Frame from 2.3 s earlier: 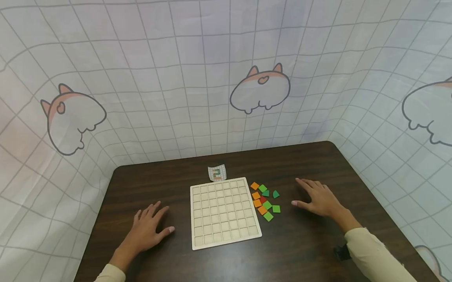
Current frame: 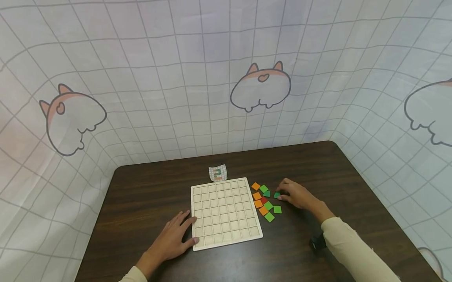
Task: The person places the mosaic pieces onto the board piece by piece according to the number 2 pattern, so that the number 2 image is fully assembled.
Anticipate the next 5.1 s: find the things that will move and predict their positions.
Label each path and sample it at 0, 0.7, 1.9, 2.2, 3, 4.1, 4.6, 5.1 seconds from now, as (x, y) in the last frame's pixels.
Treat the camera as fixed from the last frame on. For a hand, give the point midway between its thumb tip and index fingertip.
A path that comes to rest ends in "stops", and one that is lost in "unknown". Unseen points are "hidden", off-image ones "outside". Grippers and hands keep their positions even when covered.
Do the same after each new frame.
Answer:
dark green quarter-circle tile: (278, 195) (278, 195) (263, 191) (257, 191) (239, 191) (229, 191) stops
right hand: (274, 193) (276, 195) (259, 191) (252, 190) (237, 189) (225, 190) stops

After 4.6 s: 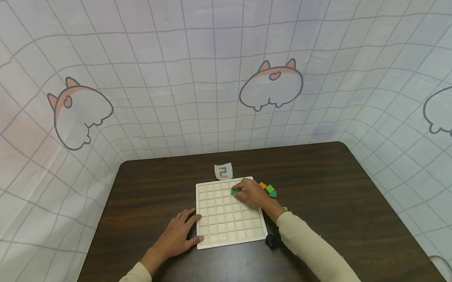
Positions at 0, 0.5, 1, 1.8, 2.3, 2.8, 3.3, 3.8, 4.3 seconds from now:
right hand: (232, 190) (232, 189) (232, 189) (231, 190) (237, 185) (256, 175) (267, 182) (266, 184) (266, 185)

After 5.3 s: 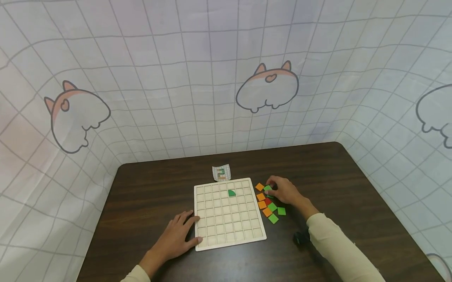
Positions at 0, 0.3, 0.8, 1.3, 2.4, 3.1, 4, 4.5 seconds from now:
light green square tile: (268, 189) (267, 187) (267, 186) (260, 187) (247, 191) (240, 192) (229, 194) (225, 194)
right hand: (264, 187) (263, 186) (261, 184) (255, 185) (244, 190) (237, 191) (227, 192) (224, 192)

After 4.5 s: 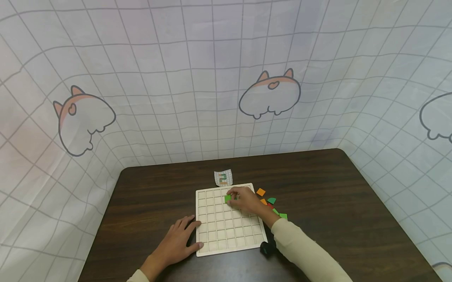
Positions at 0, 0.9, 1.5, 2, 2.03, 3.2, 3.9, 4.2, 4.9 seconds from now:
right hand: (226, 197) (225, 197) (225, 197) (225, 197) (225, 197) (242, 189) (257, 188) stops

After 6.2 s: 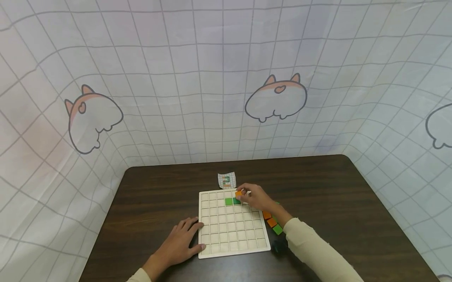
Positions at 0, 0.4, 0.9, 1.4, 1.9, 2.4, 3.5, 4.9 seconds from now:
orange square tile: (239, 194) (231, 197) (225, 201) stops
right hand: (236, 192) (230, 195) (224, 199) (221, 199) (221, 200) (220, 201) (221, 200) (280, 215)

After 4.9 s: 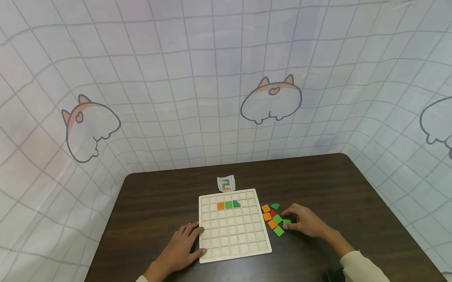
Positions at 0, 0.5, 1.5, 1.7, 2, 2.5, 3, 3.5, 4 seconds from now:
light green square tile: (287, 223) (286, 222) (287, 217) (283, 215) (276, 214) (262, 210) (252, 209) (243, 210) (240, 210)
right hand: (280, 217) (279, 219) (277, 216) (273, 215) (268, 213) (258, 209) (249, 207) (240, 209) (237, 209)

